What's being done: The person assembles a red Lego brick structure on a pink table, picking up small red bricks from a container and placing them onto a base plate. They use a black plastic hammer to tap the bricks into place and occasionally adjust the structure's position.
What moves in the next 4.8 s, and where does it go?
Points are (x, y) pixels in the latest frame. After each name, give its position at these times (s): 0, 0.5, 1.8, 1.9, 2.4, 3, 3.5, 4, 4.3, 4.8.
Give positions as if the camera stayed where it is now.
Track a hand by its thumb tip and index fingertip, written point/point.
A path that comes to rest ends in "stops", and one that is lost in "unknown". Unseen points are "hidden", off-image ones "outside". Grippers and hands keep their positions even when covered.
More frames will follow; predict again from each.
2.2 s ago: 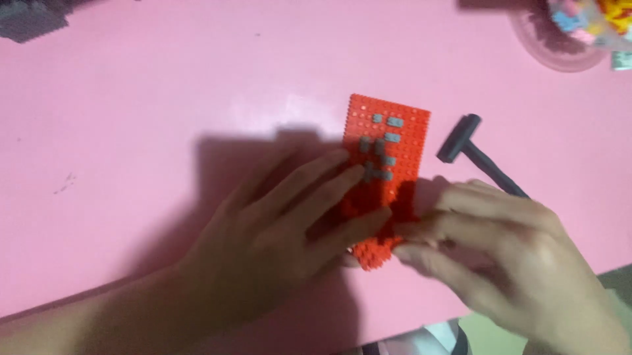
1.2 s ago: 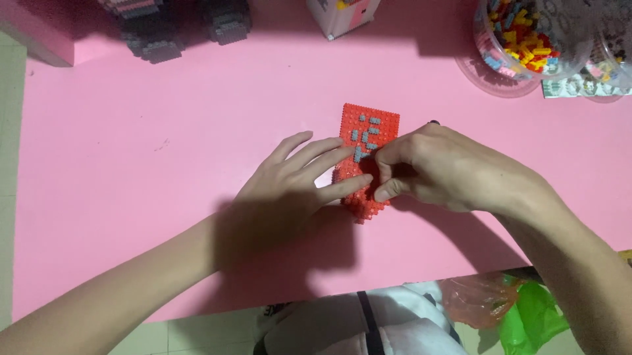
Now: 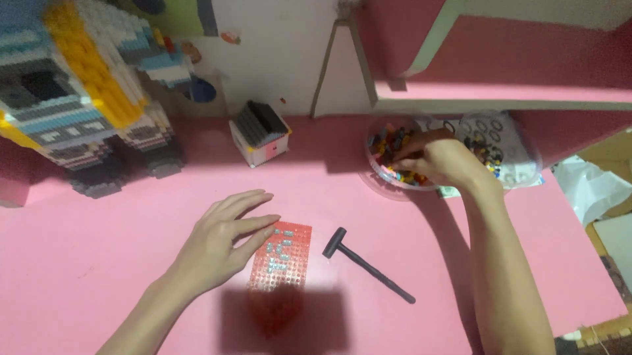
small red brick: hidden hidden hidden hidden hidden hidden (310, 345) (310, 333) (307, 337) (299, 302)
left hand: (270, 232)/(278, 221) (269, 232)/(276, 220) (269, 233)/(274, 220) (269, 232)/(274, 219) (268, 234)/(274, 220) (268, 232)/(273, 219) (269, 230)/(271, 220) (268, 232)/(270, 222) (274, 242)/(273, 221) (280, 243)/(280, 224)
right hand: (399, 165)/(393, 164) (397, 163)/(390, 163) (419, 181)/(426, 185) (426, 161)/(433, 162) (401, 151)/(394, 154) (403, 146)/(407, 142) (305, 346)/(307, 345) (311, 354)/(312, 321) (305, 344)/(307, 328) (298, 312)/(299, 294)

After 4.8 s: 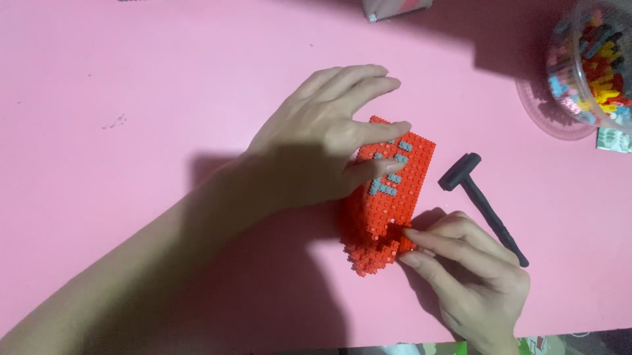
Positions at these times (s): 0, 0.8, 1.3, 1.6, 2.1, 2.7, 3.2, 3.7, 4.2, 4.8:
black plastic hammer: (483, 205) (483, 205) (483, 205) (483, 205) (483, 205) (483, 205) (483, 205) (483, 205) (492, 211) (579, 281)
left hand: (399, 159)/(403, 130) (396, 161)/(398, 132) (399, 160)/(398, 136) (396, 160)/(399, 135) (392, 163)/(399, 135) (396, 166)/(399, 136) (399, 171)/(401, 140) (395, 166)/(395, 139) (385, 148)/(403, 104) (401, 158)/(406, 124)
right hand: (402, 255)/(408, 233) (399, 251)/(407, 234) (396, 254)/(405, 234) (393, 258)/(399, 236) (393, 265)/(404, 232) (399, 260)/(406, 238) (403, 259)/(420, 257) (416, 245)/(404, 223) (517, 248)/(534, 242) (531, 354)/(513, 347)

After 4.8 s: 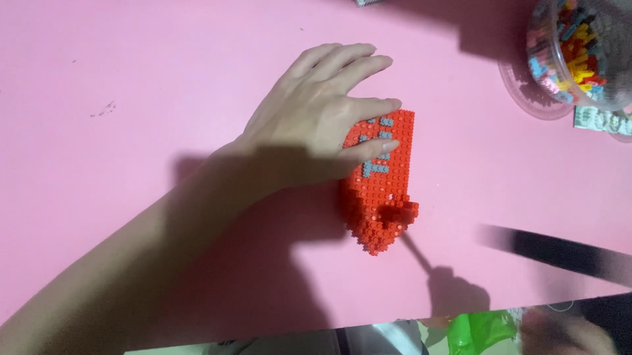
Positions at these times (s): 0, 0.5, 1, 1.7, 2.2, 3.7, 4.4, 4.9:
red brick structure with grey pattern: (381, 180) (389, 179) (384, 182) (384, 177) (385, 154) (383, 141) (385, 142) (385, 146)
black plastic hammer: (558, 254) hidden hidden (450, 209) stops
left hand: (393, 141)/(397, 110) (399, 143)/(400, 111) (399, 143)/(400, 110) (390, 143)/(398, 103) (380, 152)/(396, 99) (367, 138)/(399, 90) (371, 140)/(397, 92) (370, 138)/(395, 94)
right hand: (517, 326)/(501, 320) (505, 319)/(490, 255) unknown

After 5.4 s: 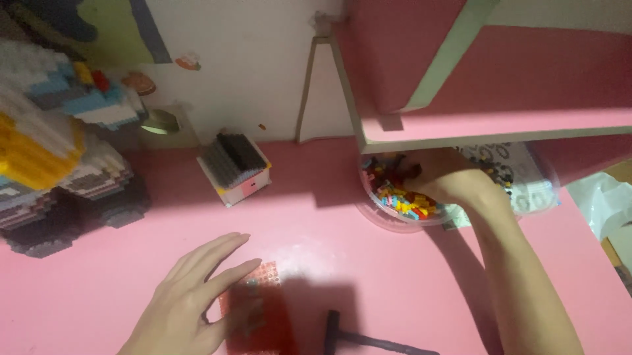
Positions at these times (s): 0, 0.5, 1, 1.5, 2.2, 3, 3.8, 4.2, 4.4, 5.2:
red brick structure with grey pattern: (256, 311) (256, 312) (255, 330) (247, 337) stops
small red brick: hidden hidden (314, 281) (301, 300) outside outside outside outside outside outside
left hand: (239, 300)/(257, 263) (257, 309)/(255, 265) (256, 301)/(253, 266) (241, 300)/(244, 272) (259, 328)/(248, 274) (260, 329)/(252, 276) (256, 330)/(250, 278) (255, 329)/(245, 284) (252, 326)/(244, 284) (253, 331)/(247, 281)
right hand: (407, 184)/(400, 184) (414, 152)/(423, 156) (324, 284)/(320, 276) (310, 320)/(308, 291) outside/(284, 348) outside/(282, 354) outside/(282, 354) outside outside outside/(287, 352)

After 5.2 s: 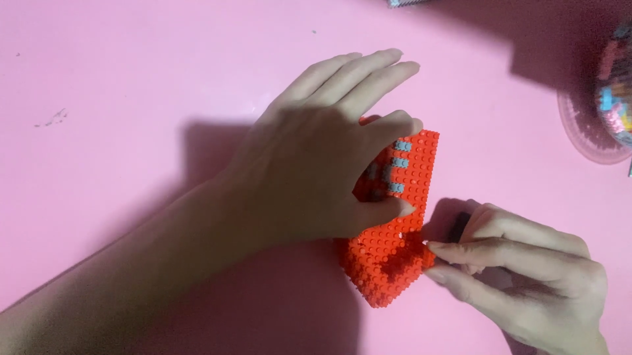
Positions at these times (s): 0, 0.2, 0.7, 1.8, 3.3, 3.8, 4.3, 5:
red brick structure with grey pattern: (391, 213) (391, 214) (392, 214) (388, 213) (393, 211) (391, 206) (393, 191) (401, 194)
black plastic hammer: (460, 227) (460, 227) (460, 227) (505, 267) (541, 273) (545, 207) (560, 202) (560, 202)
left hand: (394, 208)/(405, 140) (394, 208)/(403, 141) (393, 205)/(403, 141) (399, 204)/(409, 123) (408, 207)/(413, 120) (398, 201)/(421, 116) (382, 187)/(423, 119) (394, 192)/(441, 115)
right hand: (426, 274)/(435, 250) (425, 276)/(434, 252) (425, 272)/(434, 256) (531, 307)/(539, 294) outside/(561, 314) (579, 244)/(597, 231) outside outside

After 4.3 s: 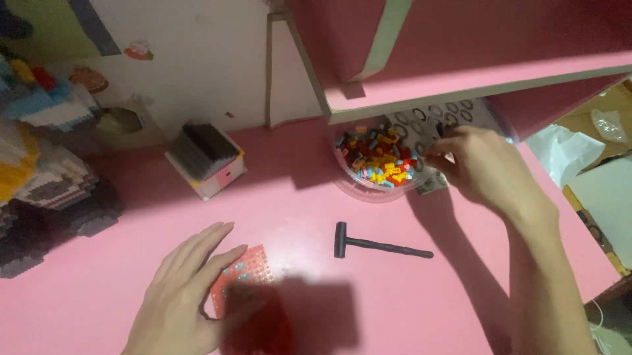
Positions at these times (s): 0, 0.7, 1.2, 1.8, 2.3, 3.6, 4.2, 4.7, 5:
red brick structure with grey pattern: (251, 304) (250, 305) (251, 306) (251, 308) (243, 316) (245, 321) stops
small red brick: hidden hidden hidden hidden (330, 346) (288, 330) (288, 327) (280, 332) (275, 335)
left hand: (248, 303)/(243, 253) (255, 303)/(242, 250) (258, 304)/(242, 253) (257, 305)/(243, 253) (253, 298)/(232, 255) (254, 314)/(234, 265) (254, 314)/(236, 267) (255, 311)/(234, 269) (250, 309)/(231, 271)
right hand: (430, 163)/(426, 157) (418, 161)/(421, 157) (411, 163)/(408, 162) (405, 158)/(403, 155) (328, 349)/(336, 344) (292, 340)/(287, 318) (292, 341)/(287, 318) (285, 346)/(280, 324) (277, 348)/(279, 334)

